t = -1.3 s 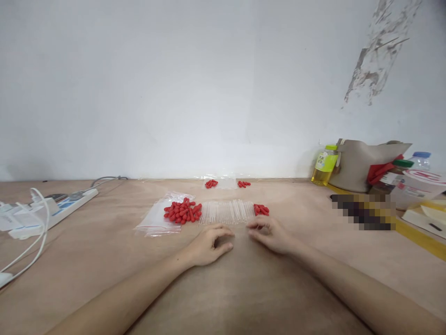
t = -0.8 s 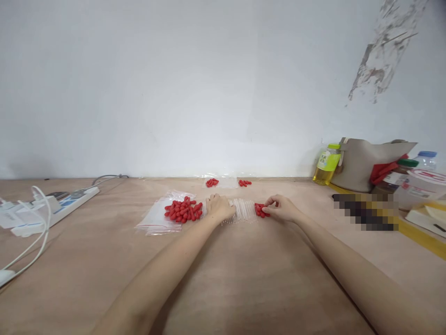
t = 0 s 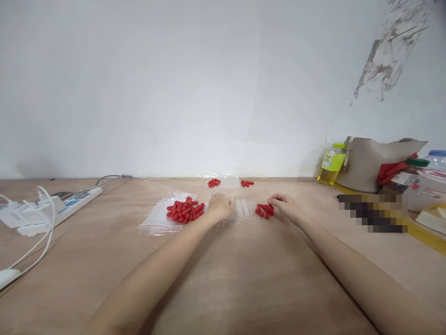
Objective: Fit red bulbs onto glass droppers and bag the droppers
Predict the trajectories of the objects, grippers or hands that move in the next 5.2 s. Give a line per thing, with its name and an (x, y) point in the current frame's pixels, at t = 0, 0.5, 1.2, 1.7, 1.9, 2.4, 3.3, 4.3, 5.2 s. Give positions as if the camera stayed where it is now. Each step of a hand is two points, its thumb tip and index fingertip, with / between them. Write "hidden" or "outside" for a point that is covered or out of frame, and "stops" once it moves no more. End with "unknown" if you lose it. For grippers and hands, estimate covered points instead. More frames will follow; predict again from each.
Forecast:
red rubber bulb: (270, 202) (243, 218) (240, 222) (242, 224) (242, 224) (243, 226) (243, 229) (256, 195) (255, 203)
clear glass dropper tube: (224, 207) (223, 221) (226, 223) (228, 223) (229, 223) (230, 225) (231, 227) (254, 208) (254, 213)
left hand: (231, 201)/(227, 206) (216, 223)/(224, 221) (219, 225)/(229, 222) (220, 226)/(231, 223) (222, 227)/(233, 223) (220, 230)/(235, 225) (225, 231)/(242, 227) (221, 224)/(222, 215) (221, 207)/(216, 207)
right hand: (268, 199)/(270, 203) (244, 220)/(238, 217) (240, 225)/(235, 224) (239, 226)/(234, 225) (241, 225)/(237, 227) (241, 228)/(237, 230) (240, 233)/(237, 232) (251, 195)/(252, 196) (266, 207)/(268, 209)

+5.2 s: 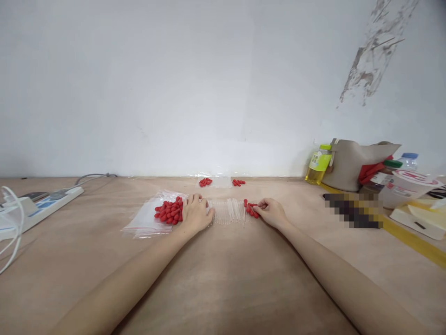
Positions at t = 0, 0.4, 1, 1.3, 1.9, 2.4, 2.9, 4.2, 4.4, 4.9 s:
red rubber bulb: (255, 207) (255, 205) (244, 204) (231, 226) (233, 226) (231, 230) (237, 225) (259, 189) (248, 193) (246, 203)
clear glass dropper tube: hidden (210, 209) (213, 218) (215, 226) (219, 227) (218, 230) (221, 227) (251, 207) (244, 210) (244, 216)
left hand: (212, 208)/(207, 207) (213, 206)/(208, 208) (211, 222)/(216, 217) (214, 227)/(218, 225) (214, 226)/(224, 225) (214, 230)/(225, 228) (216, 228)/(218, 227) (212, 222)/(213, 217) (212, 224)/(214, 221) (211, 223)/(211, 218)
right hand: (256, 207)/(258, 209) (257, 206)/(259, 210) (241, 208)/(239, 202) (229, 228)/(223, 226) (231, 227)/(229, 228) (229, 234)/(226, 233) (233, 228)/(233, 224) (254, 187)/(255, 184) (245, 195)/(246, 195) (248, 200)/(252, 203)

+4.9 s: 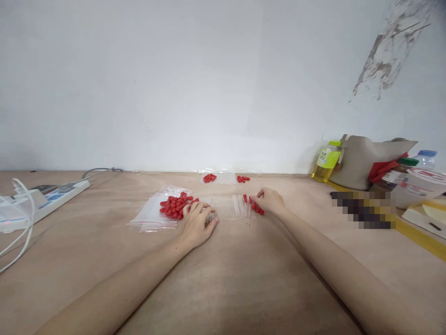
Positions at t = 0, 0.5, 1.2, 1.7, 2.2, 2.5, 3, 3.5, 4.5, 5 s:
red rubber bulb: hidden (258, 202) (260, 194) (249, 196) (242, 219) (242, 218) (242, 223) (242, 226) (249, 210) (253, 189)
clear glass dropper tube: hidden hidden (217, 204) (220, 206) (225, 219) (226, 217) (228, 222) (228, 224) (234, 213) (248, 202)
left hand: (217, 218)/(216, 213) (219, 219)/(213, 213) (221, 206)/(214, 206) (215, 208)/(216, 211) (219, 220)/(226, 219) (218, 219)/(225, 218) (219, 222)/(229, 220) (219, 223)/(230, 223) (225, 220)/(229, 210) (221, 215)/(223, 215)
right hand: (253, 196)/(257, 199) (254, 202)/(256, 209) (258, 194)/(260, 201) (246, 198)/(246, 194) (240, 221)/(235, 218) (241, 220)/(236, 219) (240, 225)/(237, 226) (240, 227)/(236, 228) (240, 211)/(243, 209) (246, 188)/(250, 191)

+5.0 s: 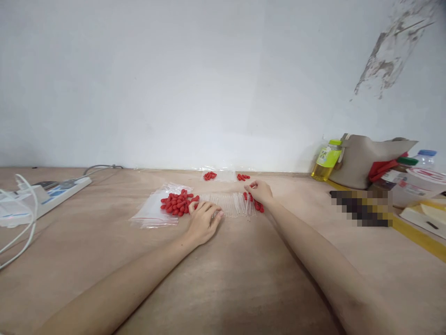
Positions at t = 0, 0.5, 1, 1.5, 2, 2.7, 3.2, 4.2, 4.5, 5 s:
red rubber bulb: (253, 187) (250, 196) stops
clear glass dropper tube: (248, 200) (250, 209) stops
red rubber bulb: hidden (261, 197) (263, 189) (252, 202) (246, 214) (244, 218) (243, 221) (248, 209) (262, 186) (250, 188)
clear glass dropper tube: hidden hidden hidden (218, 203) (225, 209) (227, 217) (229, 220) (234, 214) (253, 197) (251, 203)
left hand: (221, 212)/(223, 213) (219, 213)/(220, 210) (213, 208)/(211, 205) (220, 203)/(215, 203) (216, 210)/(221, 209) (218, 218)/(228, 216) (218, 220)/(229, 219) (227, 222)/(233, 213) (221, 213)/(223, 205) (220, 213)/(221, 210)
right hand: (246, 186)/(250, 189) (260, 192)/(261, 195) (265, 189)/(265, 192) (251, 205)/(246, 202) (244, 215)/(237, 208) (241, 220)/(235, 219) (241, 222)/(235, 222) (240, 213)/(239, 205) (260, 176)/(259, 178) (243, 187)/(247, 191)

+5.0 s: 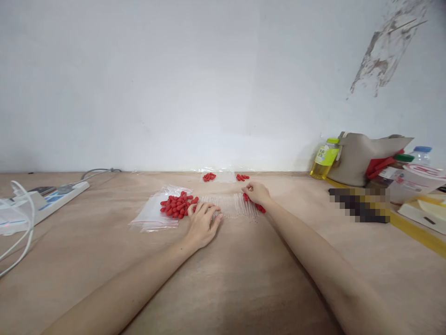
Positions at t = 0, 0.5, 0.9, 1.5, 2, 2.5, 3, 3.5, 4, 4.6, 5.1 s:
red rubber bulb: hidden (261, 202) (263, 200) (264, 196) (254, 199) (241, 220) (242, 221) (241, 226) (241, 225) (244, 212) (260, 182)
clear glass dropper tube: hidden hidden hidden (217, 205) (221, 212) (223, 218) (227, 220) (226, 224) (226, 224) (230, 217) (257, 198)
left hand: (220, 215)/(221, 212) (215, 216)/(212, 208) (217, 207)/(215, 205) (219, 201)/(214, 203) (218, 216)/(222, 212) (220, 220)/(225, 219) (217, 223)/(229, 220) (218, 225)/(229, 224) (219, 225)/(231, 224) (225, 223)/(231, 212) (221, 216)/(223, 211)
right hand: (242, 188)/(246, 191) (261, 199)/(265, 202) (261, 197)/(264, 202) (263, 196)/(266, 201) (251, 200)/(246, 198) (239, 223)/(235, 220) (239, 222)/(234, 222) (237, 228)/(234, 227) (237, 227)/(232, 226) (235, 217)/(234, 209) (255, 184)/(256, 183)

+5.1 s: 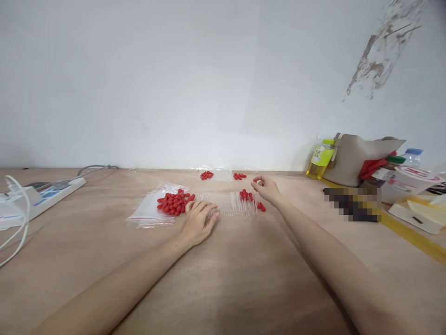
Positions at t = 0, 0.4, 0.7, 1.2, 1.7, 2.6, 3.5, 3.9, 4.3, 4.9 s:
red rubber bulb: (256, 181) (252, 190) (251, 193) (251, 193) (251, 193) (251, 193) (251, 193) (251, 193) (251, 193) hidden
clear glass dropper tube: (254, 196) (252, 204) (252, 206) (252, 206) (252, 206) hidden hidden hidden hidden hidden
red rubber bulb: (259, 205) (259, 205) (258, 204) (260, 204) (261, 204) (256, 192) (235, 215) (236, 220) (234, 220) (256, 183)
clear glass dropper tube: hidden hidden hidden hidden (217, 200) (218, 212) (221, 216) (223, 219) (222, 220) (250, 200)
left hand: (217, 213)/(219, 209) (214, 213)/(213, 202) (215, 211)/(212, 208) (220, 199)/(214, 200) (222, 196)/(219, 199) (214, 215)/(216, 214) (210, 218)/(223, 216) (212, 220)/(224, 218) (215, 221)/(225, 222) (216, 216)/(217, 210)
right hand: (252, 182)/(253, 181) (249, 190)/(251, 188) (258, 200)/(265, 210) (258, 205)/(263, 211) (258, 203)/(261, 210) (254, 193)/(252, 191) (234, 217)/(230, 218) (234, 222)/(230, 223) (231, 224)/(227, 223) (254, 173)/(249, 180)

